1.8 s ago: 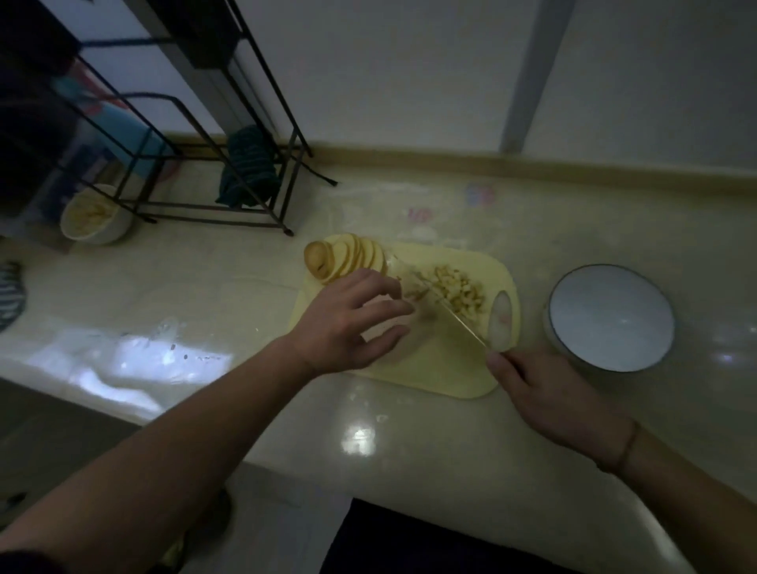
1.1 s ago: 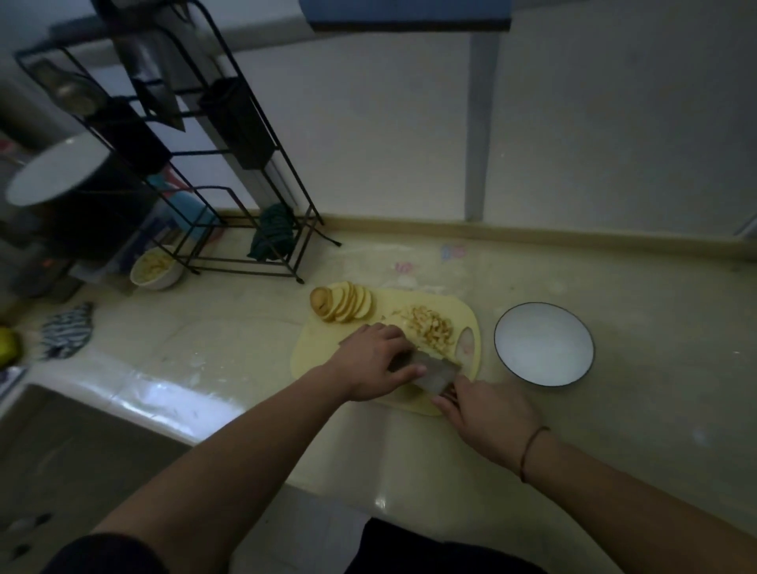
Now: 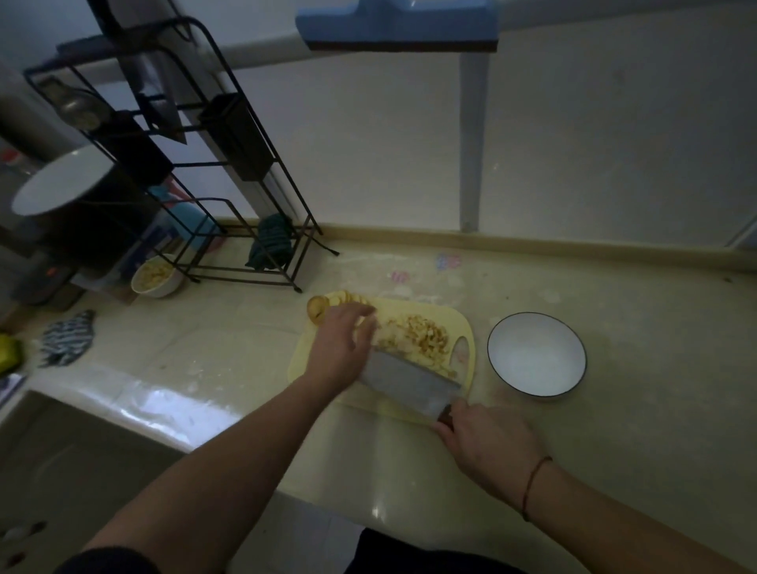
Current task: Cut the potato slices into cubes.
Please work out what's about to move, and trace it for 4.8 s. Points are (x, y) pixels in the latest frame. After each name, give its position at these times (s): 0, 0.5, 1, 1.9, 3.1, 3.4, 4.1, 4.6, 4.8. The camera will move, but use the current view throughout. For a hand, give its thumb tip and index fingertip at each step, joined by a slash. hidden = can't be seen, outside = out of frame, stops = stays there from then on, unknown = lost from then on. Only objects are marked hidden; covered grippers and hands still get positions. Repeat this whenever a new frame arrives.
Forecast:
steel cleaver: (409, 385) (394, 371) (417, 351) (404, 351) (381, 362) (381, 364) (393, 366) (388, 356) (385, 356)
potato slice being cut into pieces: (361, 310) (361, 310) (364, 320) (359, 359) hidden hidden (378, 367) stops
left hand: (373, 317)/(371, 313) (341, 306)/(349, 284) (359, 334)/(373, 302) (354, 370)/(351, 370) (379, 379)/(376, 368) stops
right hand: (430, 416)/(447, 407) (427, 402)/(452, 439) (446, 379)/(458, 419) (437, 383)/(448, 423) (419, 388)/(446, 415) (416, 390)/(445, 416) (438, 392)/(468, 420) (427, 370)/(451, 401) (422, 377)/(448, 407)

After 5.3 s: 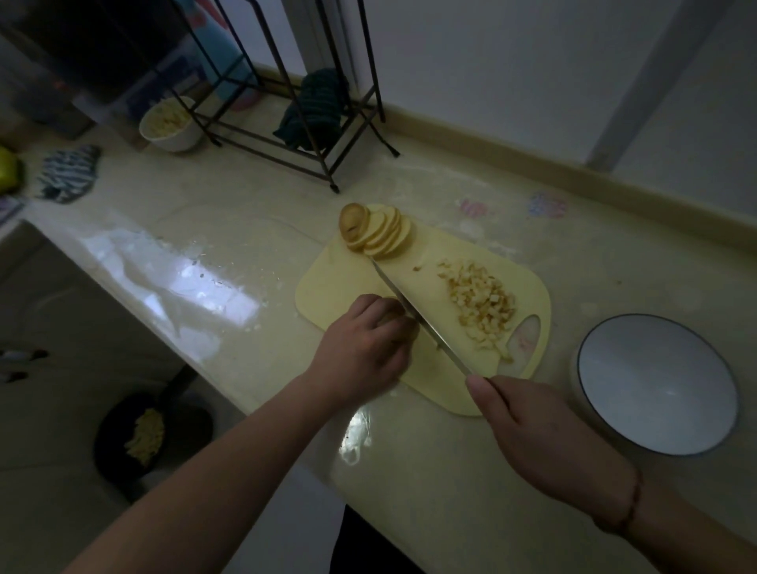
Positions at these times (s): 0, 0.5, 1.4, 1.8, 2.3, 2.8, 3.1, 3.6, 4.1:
steel cleaver: (423, 322) (425, 337) (422, 323) (431, 323) (425, 324) (421, 346) (398, 313) (408, 320) (422, 318)
left hand: (404, 338)/(409, 325) (403, 339)/(406, 328) (405, 336)/(406, 321) (405, 337)/(405, 321) (403, 339)/(399, 332) (399, 336)/(398, 331) (400, 337)/(399, 329) (397, 337)/(392, 335) (398, 335)/(394, 333)
right hand: (472, 374)/(497, 422) (479, 400)/(507, 451) (467, 369)/(485, 419) (475, 368)/(495, 419) (474, 375)/(497, 425) (478, 415)/(486, 458) (437, 362)/(458, 407) (456, 371)/(481, 419) (467, 354)/(486, 406)

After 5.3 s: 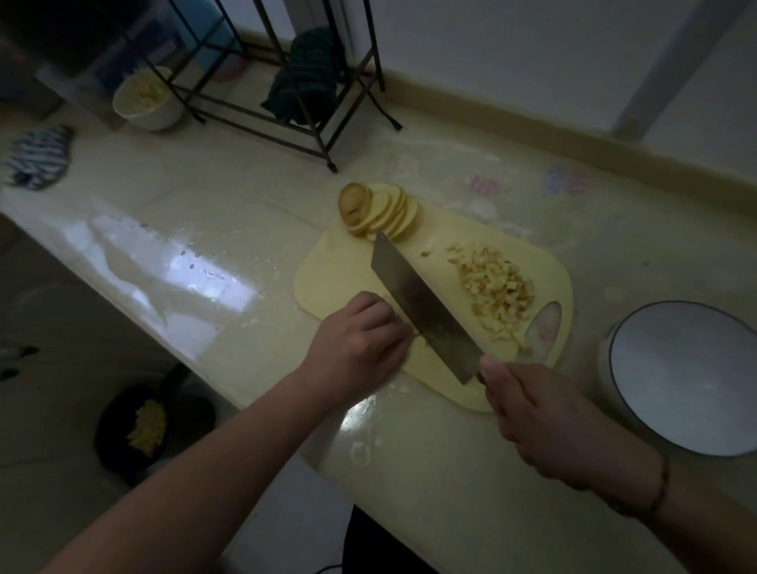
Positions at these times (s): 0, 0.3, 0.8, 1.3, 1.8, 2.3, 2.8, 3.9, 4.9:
steel cleaver: (428, 311) (415, 326) (411, 327) (417, 323) (426, 346) (403, 314) (400, 317) (421, 395) (436, 313)
left hand: (407, 330)/(405, 329) (401, 331)/(399, 328) (400, 333)/(408, 326) (399, 334)/(396, 332) (394, 333)/(395, 327) (394, 334)/(397, 330) (386, 348)/(385, 341) (410, 338)/(402, 325) (401, 329)/(415, 311)
right hand: (478, 354)/(501, 410) (476, 384)/(501, 432) (472, 389)/(493, 437) (475, 375)/(503, 426) (496, 405)/(520, 462) (460, 361)/(484, 409) (462, 380)/(488, 418) (486, 460)/(480, 435) (492, 376)/(514, 413)

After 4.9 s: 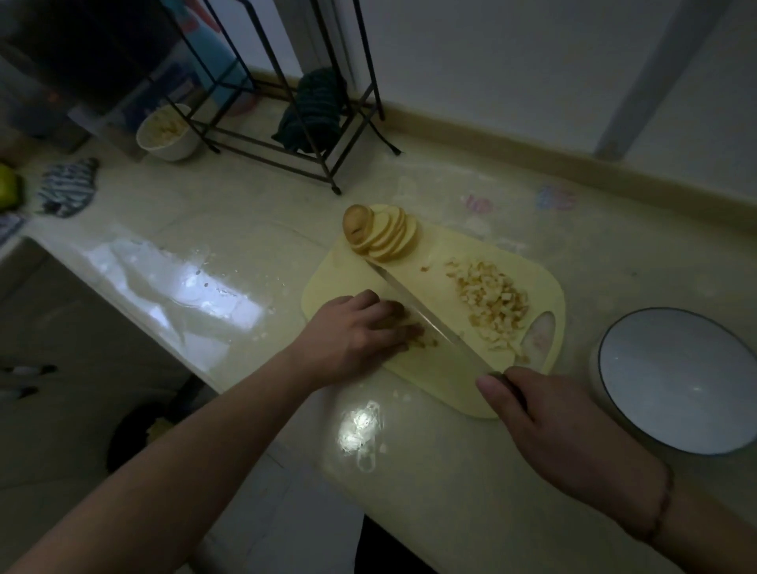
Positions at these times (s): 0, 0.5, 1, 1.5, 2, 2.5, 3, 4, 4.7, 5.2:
steel cleaver: (433, 322) (428, 304) (456, 297) (432, 308) (409, 308) (408, 311) (415, 324) (403, 312) stops
potato slice being cut into pieces: (412, 334) (395, 314) (440, 325) (393, 315) (401, 316) stops
left hand: (403, 339)/(416, 322) (393, 334)/(379, 298) (436, 325)/(432, 320) (407, 336)/(378, 285) (408, 330)/(382, 309) (402, 326)/(388, 306) (399, 323)/(398, 316) (396, 324)/(393, 316) (395, 320)/(394, 314) (394, 322)/(388, 317)
right hand: (485, 379)/(509, 415) (479, 361)/(503, 405) (500, 349)/(527, 397) (482, 359)/(505, 404) (463, 360)/(479, 402) (461, 364)/(486, 406) (468, 375)/(494, 421) (462, 363)/(488, 407) (455, 351)/(475, 394) (457, 357)/(485, 400)

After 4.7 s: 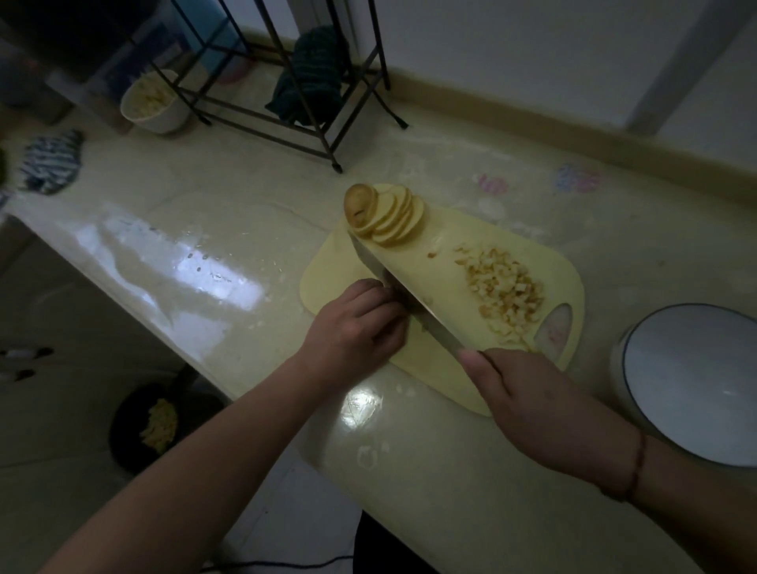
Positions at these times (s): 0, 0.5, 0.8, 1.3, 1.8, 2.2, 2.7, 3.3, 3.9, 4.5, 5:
steel cleaver: (408, 298) (406, 301) (402, 309) (405, 316) (423, 299) (405, 306) (403, 308) (400, 318) (387, 301) (392, 291) (390, 289)
potato slice being cut into pieces: (413, 311) (410, 309) (410, 311) (416, 304) (412, 304) (409, 304) (406, 306) (411, 304) (410, 306) (407, 298) (396, 299)
left hand: (398, 311)/(398, 304) (398, 313)/(392, 308) (396, 317)/(390, 312) (396, 315)/(389, 315) (392, 311)/(385, 322) (400, 327)/(385, 314) (392, 319)/(383, 316) (393, 321)/(391, 320) (392, 316)/(387, 319) (391, 300)/(381, 308) (381, 307)/(375, 308)
right hand: (466, 351)/(485, 396) (468, 359)/(497, 404) (467, 367)/(493, 413) (469, 374)/(495, 419) (481, 341)/(502, 389) (470, 367)/(498, 411) (467, 368)/(496, 410) (467, 377)/(493, 419) (447, 347)/(472, 391) (450, 345)/(478, 391) (453, 345)/(479, 389)

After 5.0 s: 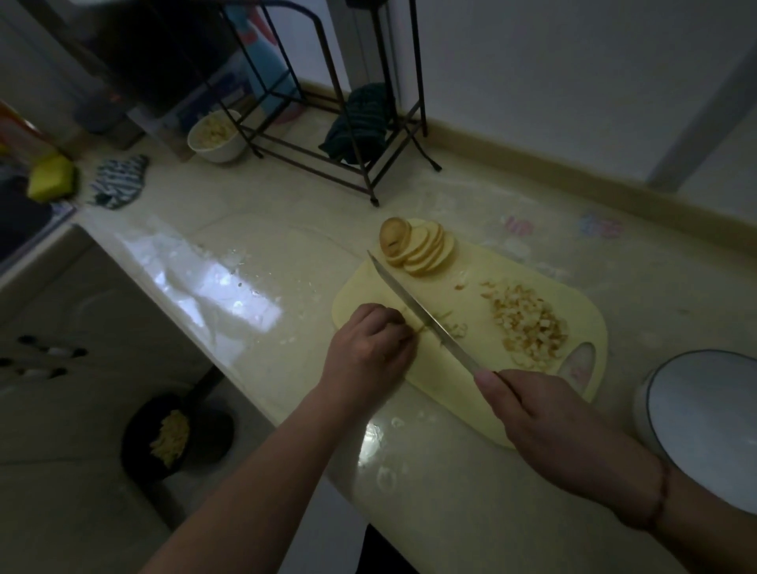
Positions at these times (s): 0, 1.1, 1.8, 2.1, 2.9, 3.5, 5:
steel cleaver: (423, 314) (413, 320) (410, 332) (414, 335) (418, 330) (412, 345) (516, 324)
potato slice being cut into pieces: (423, 325) (441, 327) (437, 325) (438, 325) (438, 327) (441, 325) hidden
left hand: (409, 331)/(403, 332) (409, 330)/(408, 330) (402, 336)/(397, 337) (405, 335)/(403, 334) (398, 336)/(393, 336) (395, 337)/(396, 334) (480, 319)/(478, 312)
right hand: (482, 369)/(504, 416) (459, 370)/(486, 418) (469, 389)/(495, 436) (472, 395)/(496, 438) (474, 384)/(496, 433) (473, 409)/(496, 454) (565, 390)/(574, 448)

